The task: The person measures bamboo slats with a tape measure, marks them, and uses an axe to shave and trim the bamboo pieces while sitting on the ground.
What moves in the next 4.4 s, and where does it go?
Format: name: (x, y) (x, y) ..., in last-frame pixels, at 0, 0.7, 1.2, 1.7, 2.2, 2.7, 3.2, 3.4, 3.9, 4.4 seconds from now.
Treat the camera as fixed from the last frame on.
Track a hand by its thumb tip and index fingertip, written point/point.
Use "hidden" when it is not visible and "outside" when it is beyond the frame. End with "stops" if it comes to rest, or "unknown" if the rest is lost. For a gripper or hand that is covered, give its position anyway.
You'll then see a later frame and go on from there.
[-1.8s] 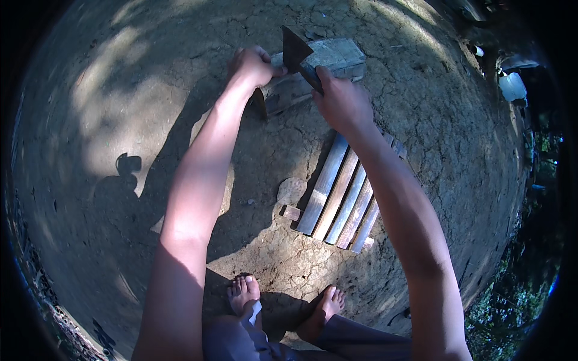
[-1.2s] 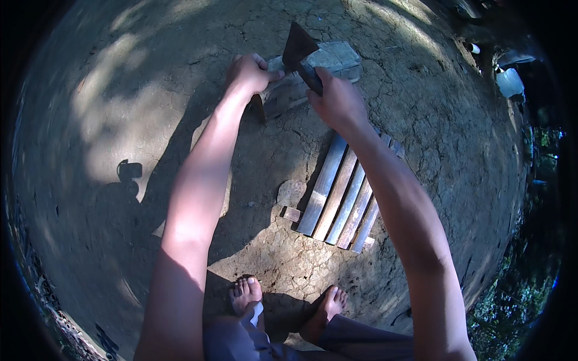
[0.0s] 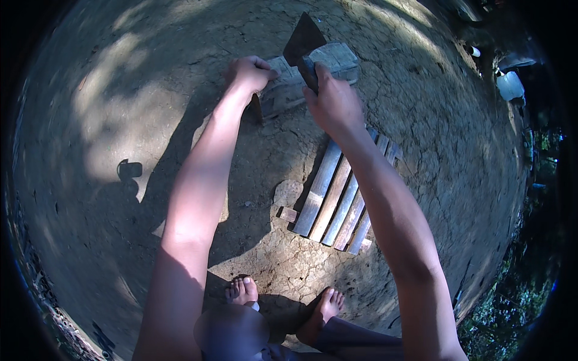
small axe with dark handle: (308, 67) (300, 62) (408, 221) (411, 269) (417, 271) (417, 271) (417, 271) (417, 271) (417, 271) (408, 273)
left hand: (279, 74)/(267, 72) (276, 74)/(264, 71) (272, 72)/(267, 68) (302, 119)/(300, 112) (329, 224)/(333, 219) (334, 229)/(334, 226) stops
right hand: (308, 95)/(320, 73) (306, 87)/(312, 67) (396, 226)/(407, 215) (388, 257)/(399, 249) (326, 247)/(341, 226) (327, 245)/(346, 226) (329, 245)/(347, 225) (333, 249)/(354, 223) (376, 261)/(395, 249) (390, 272)/(391, 270)

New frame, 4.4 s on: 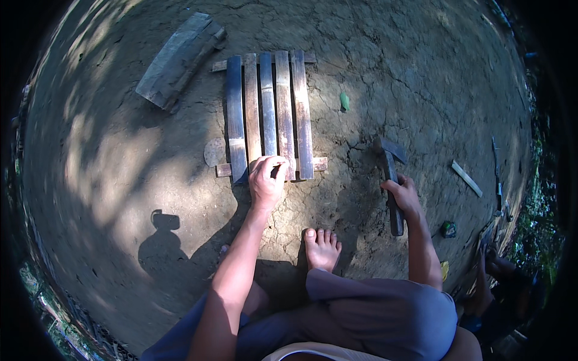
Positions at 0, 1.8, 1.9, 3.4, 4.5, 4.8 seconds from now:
small axe with dark handle: (391, 177) (310, 171) (309, 170) (312, 162) (329, 168) (353, 182)
left hand: (286, 164)/(282, 160) (293, 181)/(296, 123) (292, 181)/(295, 122) (293, 176)/(298, 119) (292, 173)/(297, 120) (282, 158)/(266, 111)
right hand: (383, 186)/(386, 184) (329, 184)/(328, 158) (328, 183)/(326, 156) (337, 176)/(323, 149) (331, 183)/(325, 159) (345, 198)/(356, 179)

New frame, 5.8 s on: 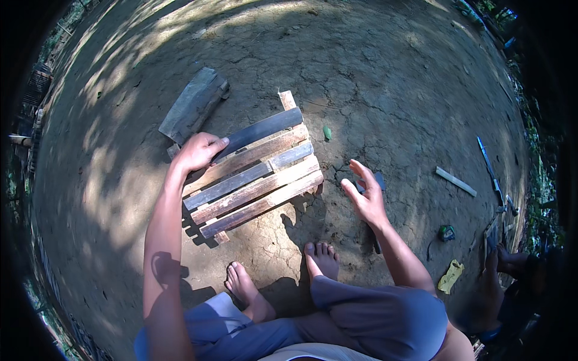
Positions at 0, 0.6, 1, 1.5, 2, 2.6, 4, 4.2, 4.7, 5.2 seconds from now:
bamboo slat panel: (249, 174) (257, 189) (257, 194) (254, 191) (255, 191) (252, 170) (205, 127) (207, 126) (197, 122) (228, 121)
left hand: (227, 139)/(217, 155) (208, 180)/(206, 188) (223, 207)/(235, 208) (221, 200)/(237, 212) (228, 193)/(243, 193) (219, 165)/(223, 172) (188, 147)/(196, 148) (185, 145)/(197, 152) (204, 144)/(192, 145) (421, 154)/(413, 135)
right hand: (341, 183)/(351, 160) (318, 186)/(313, 189) (322, 201)/(316, 199) (335, 206)/(334, 209) (319, 193)/(315, 200) (338, 228)/(339, 220) (363, 235)/(364, 229) (372, 248)/(375, 241) (414, 250)/(417, 246) (476, 178)/(479, 177)

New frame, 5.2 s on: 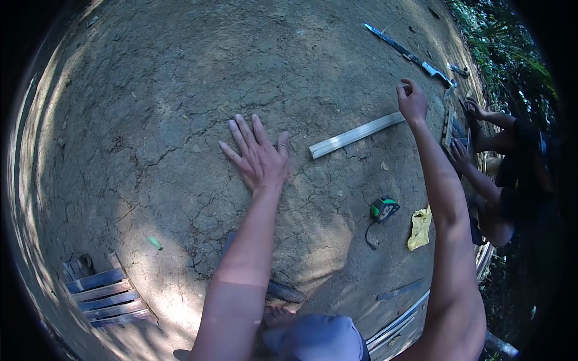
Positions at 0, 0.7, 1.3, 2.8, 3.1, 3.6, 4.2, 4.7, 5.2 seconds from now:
bamboo slat panel: (107, 299) (107, 299) (107, 299) (88, 317) hidden (78, 354) hidden hidden (83, 356)
folding saw with black and white handle: (420, 62) (421, 71) (324, 33) hidden hidden (344, 315) stops
left hand: (282, 133)/(253, 114) (274, 148)/(247, 124) (272, 143)/(248, 119) (86, 321)/(96, 305) unknown
right hand: (399, 85)/(402, 79) (429, 82)/(427, 77) (287, 38)/(305, 30) (263, 295)/(225, 283) unknown

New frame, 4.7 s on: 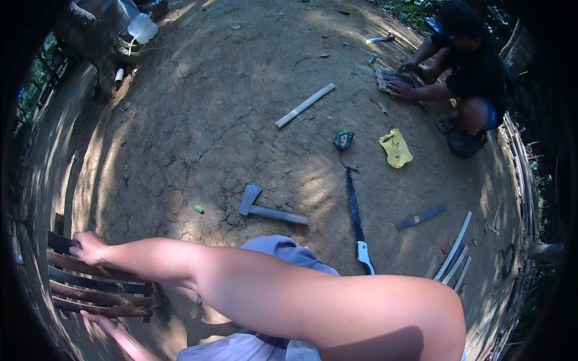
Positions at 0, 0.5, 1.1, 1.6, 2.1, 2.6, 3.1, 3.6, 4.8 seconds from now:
bamboo slat panel: (98, 282) (114, 281) (118, 289) (111, 302) (109, 299) (113, 291) (110, 293) (110, 295) (109, 303)
left hand: (80, 311)/(88, 301) (81, 309)/(90, 297) (98, 328)/(98, 310) (101, 331)/(105, 322) (96, 326)/(101, 315) (92, 310)/(99, 299) (91, 308)/(99, 299) (90, 307)/(99, 299) (91, 312)/(100, 304)
right hand: (73, 252)/(77, 246) (92, 258)/(93, 253) (154, 212)/(149, 213) (147, 217)/(139, 217) (129, 252)/(117, 234) (100, 276)/(87, 243) (100, 273)/(87, 238) (99, 271)/(86, 238) (131, 239)/(123, 229)

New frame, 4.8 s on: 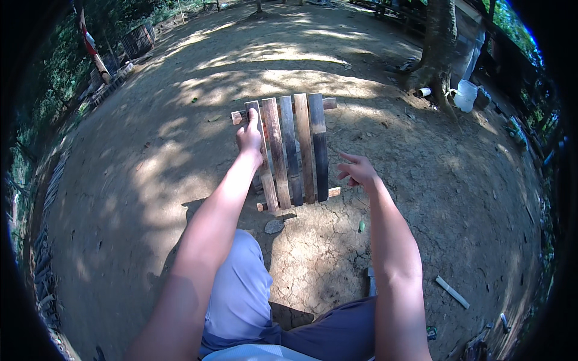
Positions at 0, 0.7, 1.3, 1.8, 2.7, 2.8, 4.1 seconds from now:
bamboo slat panel: (290, 150) (290, 150) (291, 152) (292, 151) (299, 153) (299, 153) (278, 219)
left hand: (251, 109)/(262, 123) (252, 109)/(260, 122) (253, 110)/(262, 123) (252, 108)/(262, 120) (255, 109)/(268, 120) (255, 108)/(269, 119) (280, 181)/(278, 189)
right hand: (339, 168)/(341, 154) (346, 170)/(347, 159) (347, 171)/(349, 160) (349, 171)/(351, 160) (330, 155)/(328, 154) (328, 155)/(326, 155) (375, 297)/(379, 285)

